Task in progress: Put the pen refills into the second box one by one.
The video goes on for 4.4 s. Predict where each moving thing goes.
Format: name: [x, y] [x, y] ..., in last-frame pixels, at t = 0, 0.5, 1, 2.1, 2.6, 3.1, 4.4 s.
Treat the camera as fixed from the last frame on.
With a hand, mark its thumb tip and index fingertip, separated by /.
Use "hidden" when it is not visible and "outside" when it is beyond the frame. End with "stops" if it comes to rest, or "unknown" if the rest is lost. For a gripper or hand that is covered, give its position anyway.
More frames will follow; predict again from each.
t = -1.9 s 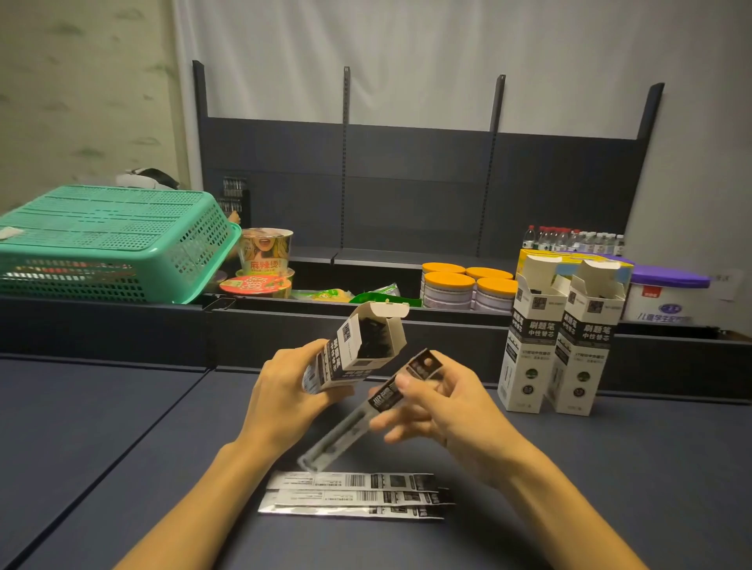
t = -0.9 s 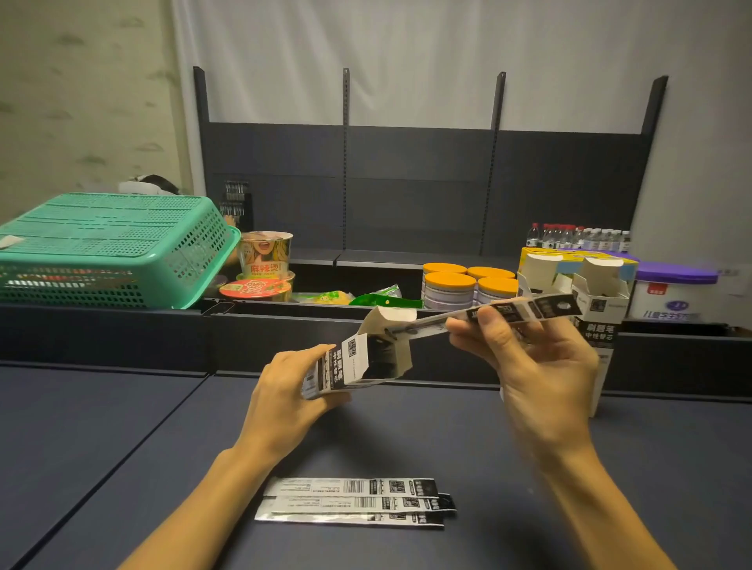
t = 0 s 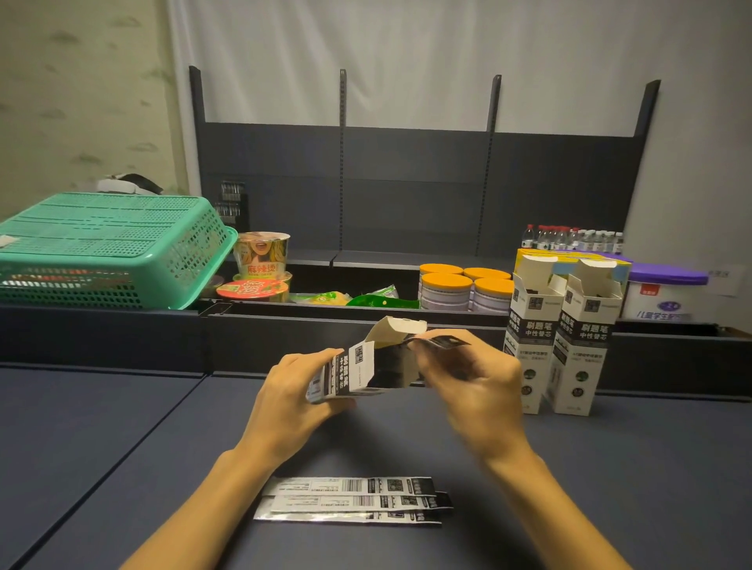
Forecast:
white and black refill box: [353, 369] [351, 373] [353, 375] [355, 378] [355, 376] [355, 375] [382, 378]
left hand: [351, 402]/[338, 347] [351, 405]/[341, 349] [351, 406]/[343, 350] [351, 407]/[344, 353] [351, 405]/[343, 350] [352, 404]/[343, 351] [386, 371]/[374, 321]
right hand: [416, 347]/[413, 335] [406, 354]/[412, 345] [399, 366]/[395, 348] [385, 382]/[375, 364] [393, 384]/[376, 367] [394, 387]/[371, 357] [401, 334]/[400, 302]

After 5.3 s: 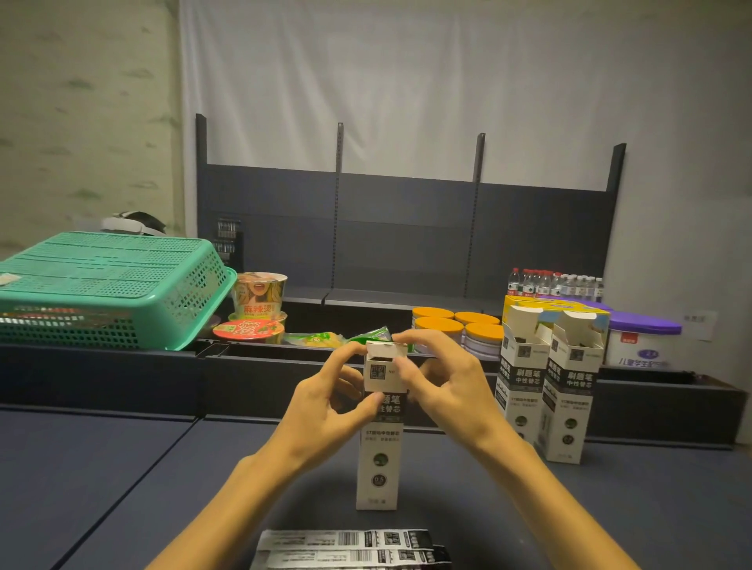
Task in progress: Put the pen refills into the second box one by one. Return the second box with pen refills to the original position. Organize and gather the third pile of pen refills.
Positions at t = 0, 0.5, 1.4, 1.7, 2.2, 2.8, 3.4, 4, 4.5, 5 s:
white and black refill box: [382, 428] [385, 429] [382, 429] [356, 413] [363, 389] [369, 378] stops
white and black refill box: [522, 385] [522, 385] [522, 385] [522, 385] [522, 385] [522, 385] [522, 385] [537, 394] [539, 401] [420, 408]
left hand: [383, 396]/[373, 343] [388, 399]/[374, 344] [383, 491]/[371, 447] [359, 470]/[346, 435] [362, 439]/[354, 408] [364, 439]/[343, 434] [490, 475]/[471, 456] [540, 434]/[489, 396] [530, 433]/[495, 406] [405, 465]/[373, 403]
right hand: [395, 360]/[397, 335] [402, 353]/[389, 344] [419, 403]/[420, 373] [437, 454]/[442, 420] [436, 445]/[441, 424] [455, 445]/[458, 429] [566, 456]/[562, 441] [620, 452]/[609, 440] [591, 451]/[583, 441] [481, 449]/[474, 442]

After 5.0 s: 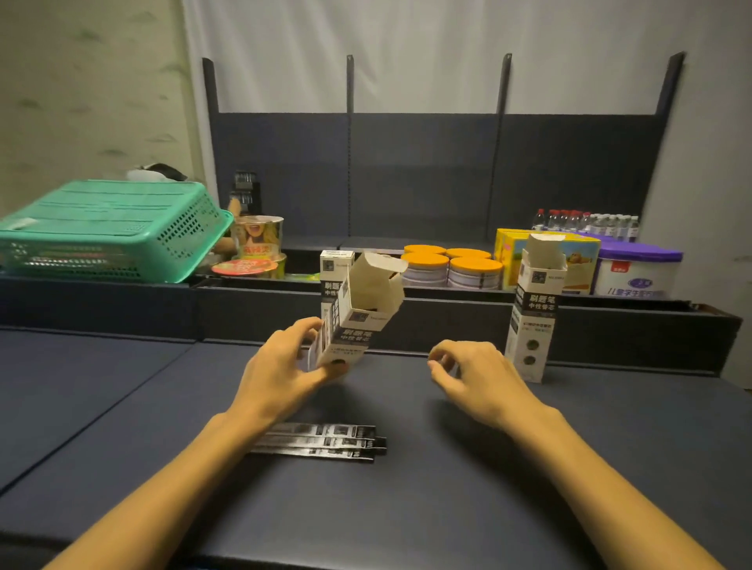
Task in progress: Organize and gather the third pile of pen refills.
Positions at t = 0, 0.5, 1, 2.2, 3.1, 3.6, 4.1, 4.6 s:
white and black refill box: [354, 317] [291, 338] [290, 336] [285, 337] [294, 338] [287, 332] stops
pen refill in sleeve: [315, 430] [315, 430] [302, 409] [322, 329] hidden hidden hidden hidden
pen refill in sleeve: [320, 442] [320, 442] [320, 442] [320, 442] [320, 442] [320, 442] [294, 440] [297, 397]
left hand: [350, 370]/[328, 320] [289, 368]/[276, 328] [284, 362]/[271, 323] [274, 363]/[261, 323] [283, 365]/[271, 323] [273, 362]/[259, 321] stops
right hand: [427, 361]/[425, 357] [329, 414]/[339, 405] [342, 420]/[340, 413] [355, 327]/[357, 318] [329, 356]/[328, 350] [332, 364]/[332, 354] [345, 432]/[345, 424] [348, 388]/[345, 390]

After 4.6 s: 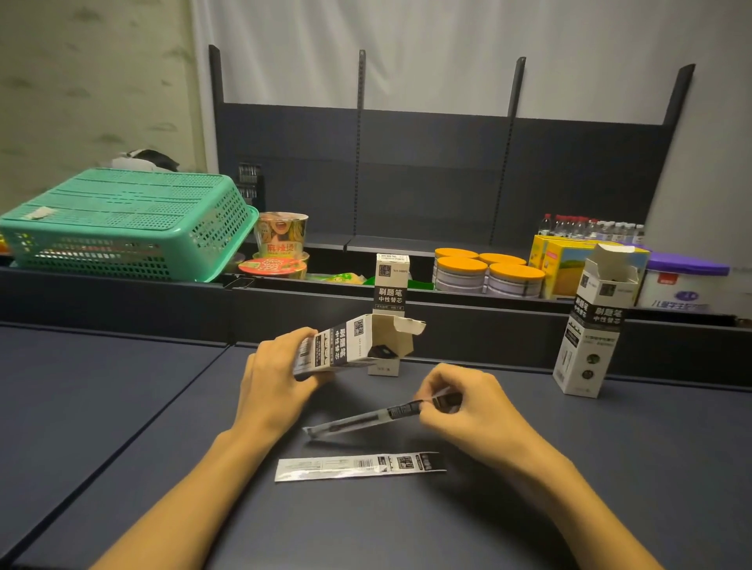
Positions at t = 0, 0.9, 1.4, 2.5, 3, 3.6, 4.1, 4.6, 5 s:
pen refill in sleeve: [378, 416] [420, 338] [409, 351] hidden hidden hidden hidden hidden hidden
pen refill in sleeve: [358, 467] [358, 467] [358, 467] [358, 467] [362, 467] [432, 363] [485, 303] [483, 297] [445, 306]
right hand: [421, 405]/[420, 407] [456, 336]/[458, 325] [424, 352]/[425, 341] [417, 380]/[419, 381] [409, 482]/[421, 454] [466, 337]/[460, 339] [530, 305]/[527, 308] [508, 316]/[513, 315] [458, 329]/[464, 319]

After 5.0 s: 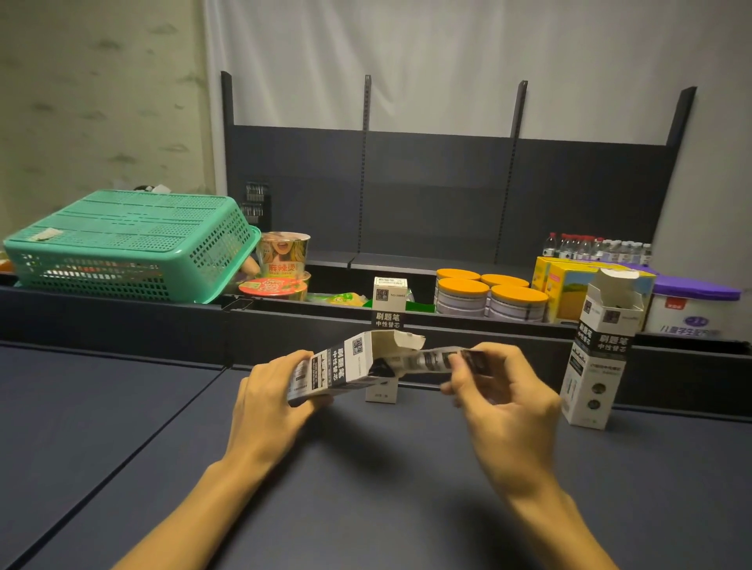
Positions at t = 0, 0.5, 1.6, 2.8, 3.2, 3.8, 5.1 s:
white and black refill box: [345, 364] [349, 367] [357, 368] [349, 352] [362, 360] [495, 368] [507, 348]
left hand: [325, 398]/[311, 354] [327, 397]/[313, 354] [339, 399]/[324, 355] [344, 398]/[324, 352] [365, 404]/[345, 358] [511, 403]/[481, 373] [432, 463]/[412, 457]
right hand: [453, 360]/[459, 350] [431, 372]/[447, 353] [412, 391]/[406, 379] [435, 387]/[442, 360] [484, 439]/[493, 400] [587, 463]/[594, 432] [552, 436]/[541, 405]

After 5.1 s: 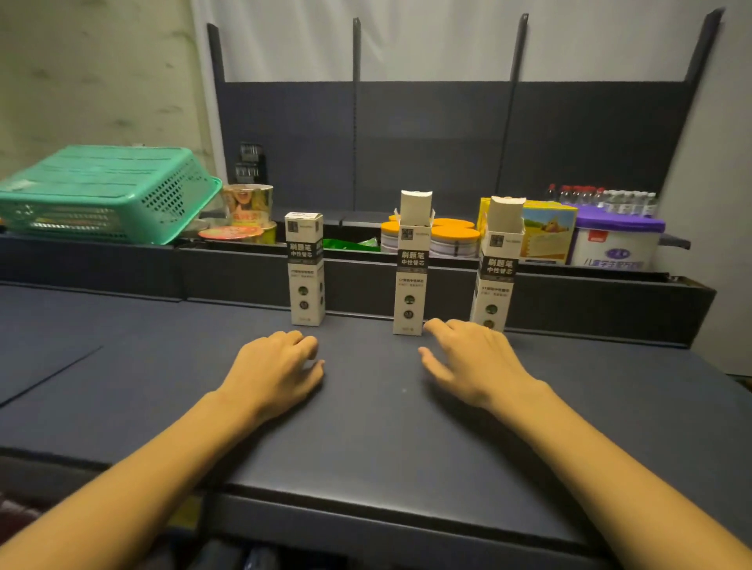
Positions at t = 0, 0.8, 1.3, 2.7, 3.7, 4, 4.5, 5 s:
left hand: [323, 366]/[306, 361] outside outside outside outside outside outside outside
right hand: [415, 341]/[420, 319] [48, 362]/[84, 346] outside outside outside outside outside outside

